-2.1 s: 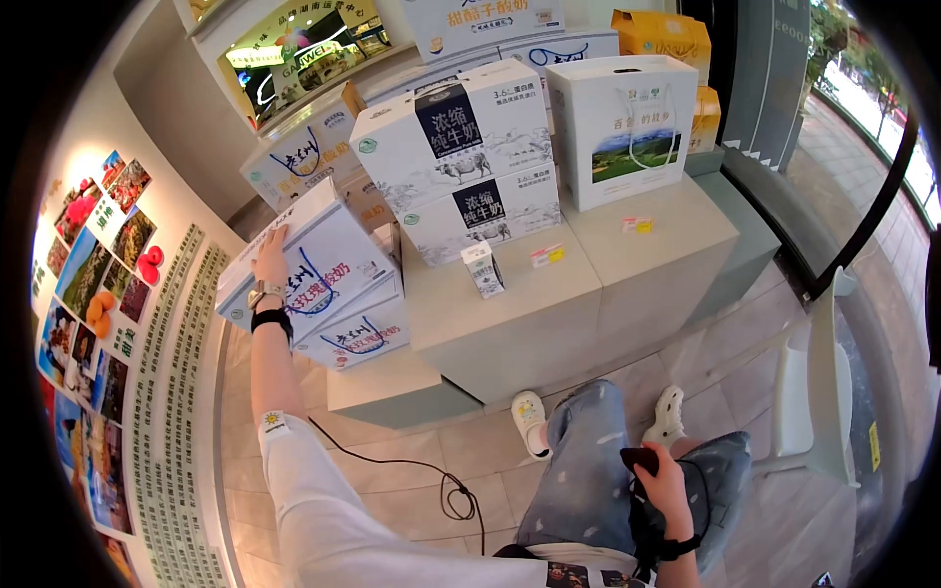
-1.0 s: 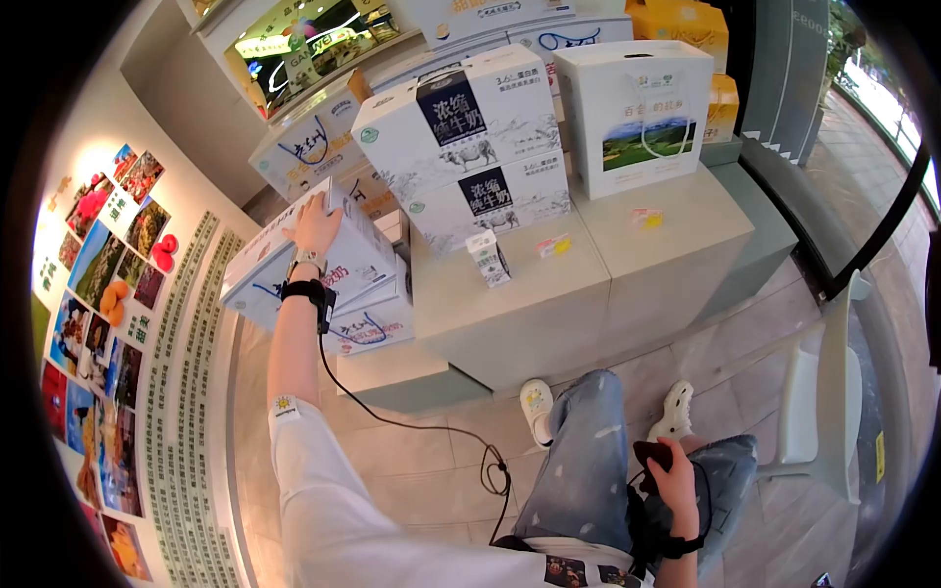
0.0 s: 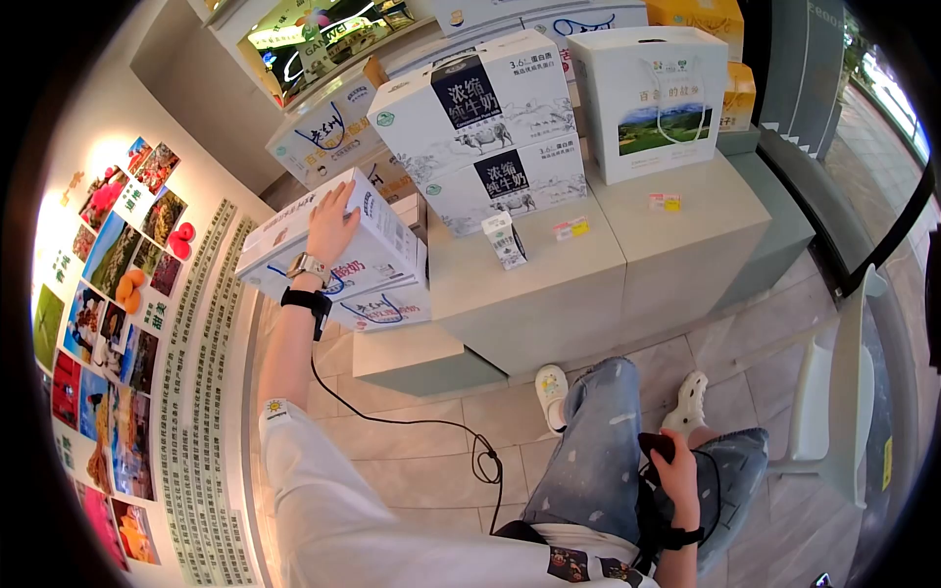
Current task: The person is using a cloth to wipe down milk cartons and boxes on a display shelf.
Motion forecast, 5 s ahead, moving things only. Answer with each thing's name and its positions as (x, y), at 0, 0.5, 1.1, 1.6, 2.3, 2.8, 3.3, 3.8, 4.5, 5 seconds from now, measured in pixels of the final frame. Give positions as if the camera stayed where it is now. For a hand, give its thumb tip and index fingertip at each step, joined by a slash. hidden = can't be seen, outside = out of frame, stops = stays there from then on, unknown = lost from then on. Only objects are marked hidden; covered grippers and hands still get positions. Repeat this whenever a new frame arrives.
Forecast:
dark brown cloth: (657, 445) (648, 446) (649, 448) (657, 448) (651, 429) (646, 427) (657, 432) (660, 430) (657, 429) (650, 431)
left hand: (355, 211)/(350, 182) (350, 229)/(346, 196) (358, 216)/(344, 187) (341, 214)/(322, 186) (346, 227)/(337, 171) (325, 235)/(327, 171) (333, 236)/(339, 173) (331, 235)/(336, 175) (328, 233)/(338, 173) (337, 230)/(334, 177)
right hand: (656, 451)/(665, 431) (647, 450)/(656, 431) (647, 453)/(657, 433) (656, 454)/(666, 435) (650, 435)/(660, 416) (647, 431)/(655, 410) (658, 437)/(666, 416) (659, 436)/(670, 416) (658, 434)/(667, 413) (650, 437)/(660, 417)

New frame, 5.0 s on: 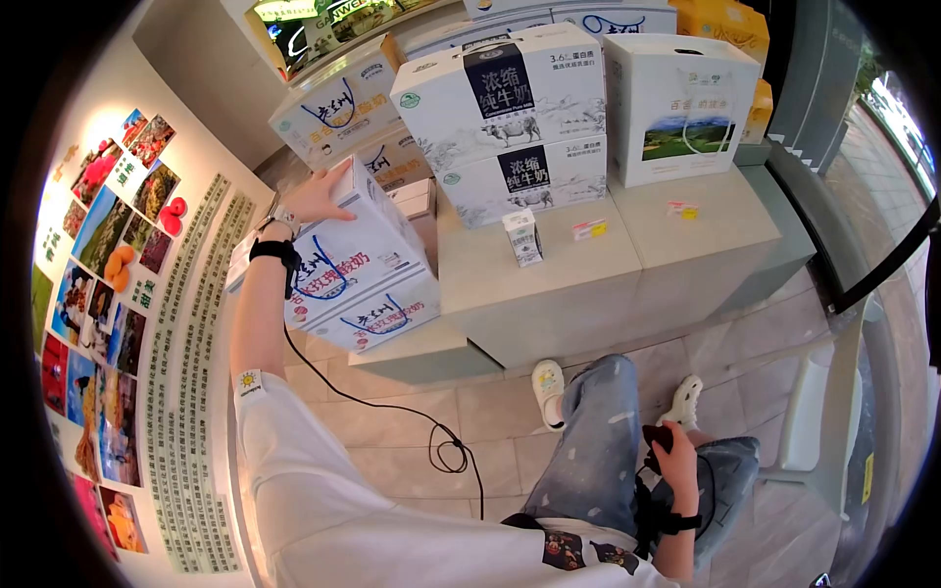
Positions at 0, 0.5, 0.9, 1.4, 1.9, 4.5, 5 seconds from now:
white rose yogurt box with blue handle: (378, 313) (378, 313) (378, 298) (379, 279) (390, 279) hidden hidden
dark brown cloth: (657, 437) (669, 435) (659, 427) (655, 424) (669, 433) hidden (854, 494)
left hand: (349, 217)/(347, 159) (310, 315)/(319, 316) (353, 302)/(378, 303) (379, 276)/(401, 281) (480, 332)/(462, 303) (855, 439)/(862, 430) (882, 435)/(879, 417)
right hand: (657, 443)/(667, 423) (669, 443)/(681, 422) (660, 435)/(670, 414) (654, 432)/(664, 409) (666, 441)/(679, 422) (850, 467)/(848, 472) (855, 496)/(852, 501)

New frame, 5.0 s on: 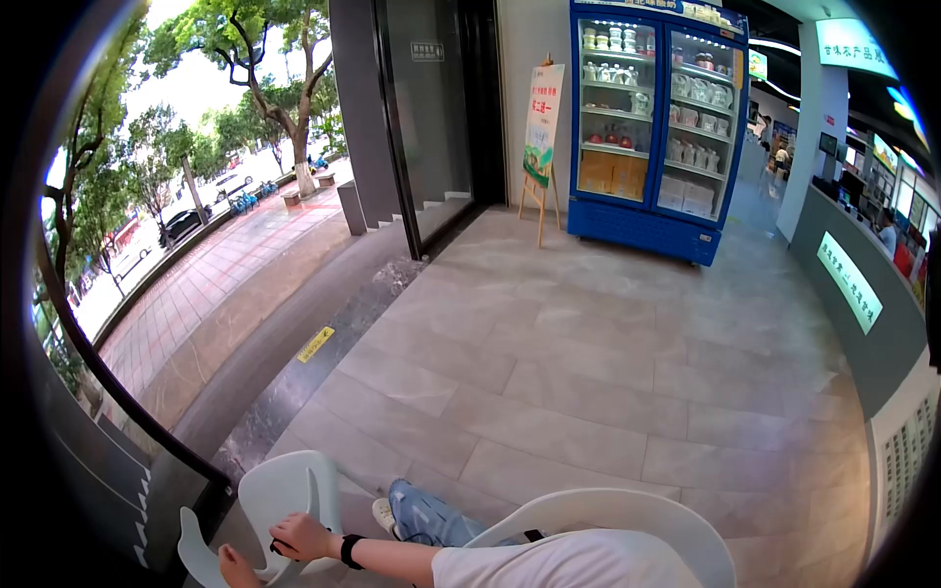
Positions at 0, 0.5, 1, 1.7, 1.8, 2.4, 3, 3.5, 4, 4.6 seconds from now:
dark brown cloth: (278, 547) (279, 546) (278, 550) (274, 537) (274, 537) (274, 538) (278, 541) (277, 537) (289, 530) (291, 530)
right hand: (278, 544)/(284, 539) (280, 545)/(283, 538) (279, 547)/(284, 541) (277, 536)/(281, 529) (278, 537)/(280, 530) (279, 537)/(283, 530) (281, 539)/(283, 530) (275, 532)/(281, 527) (272, 516)/(279, 516) (277, 522)/(284, 519)

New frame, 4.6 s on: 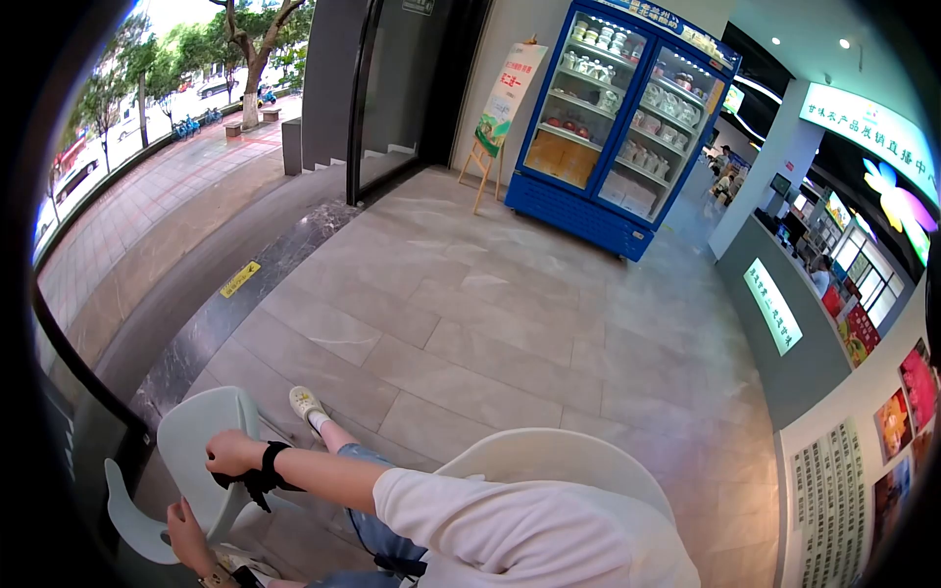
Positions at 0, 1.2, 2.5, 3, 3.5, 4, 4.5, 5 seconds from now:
dark brown cloth: (228, 475) (241, 478) (214, 507) (218, 506) (212, 511) (211, 514) (215, 509) (211, 504)
right hand: (213, 465)/(219, 462) (211, 464)/(204, 456) (193, 493)/(181, 489) (191, 483)/(189, 490) (187, 476)/(196, 502) (188, 475)/(202, 504) (196, 489)/(195, 498) (192, 480)/(170, 466)

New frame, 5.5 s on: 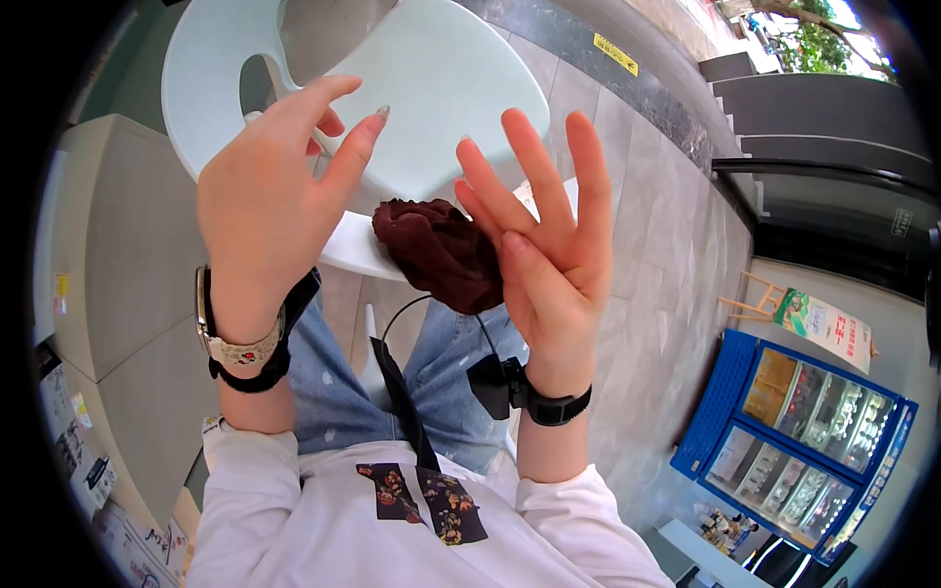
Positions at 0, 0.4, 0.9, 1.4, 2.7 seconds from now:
left hand: (372, 124)/(351, 87) (375, 129)/(349, 93) (378, 125)/(353, 92) (378, 125)/(353, 95) (347, 122)/(342, 95)
right hand: (515, 238)/(574, 118) (536, 223)/(619, 121) (559, 239)/(610, 122) (548, 223)/(613, 123) (412, 222)/(414, 202)

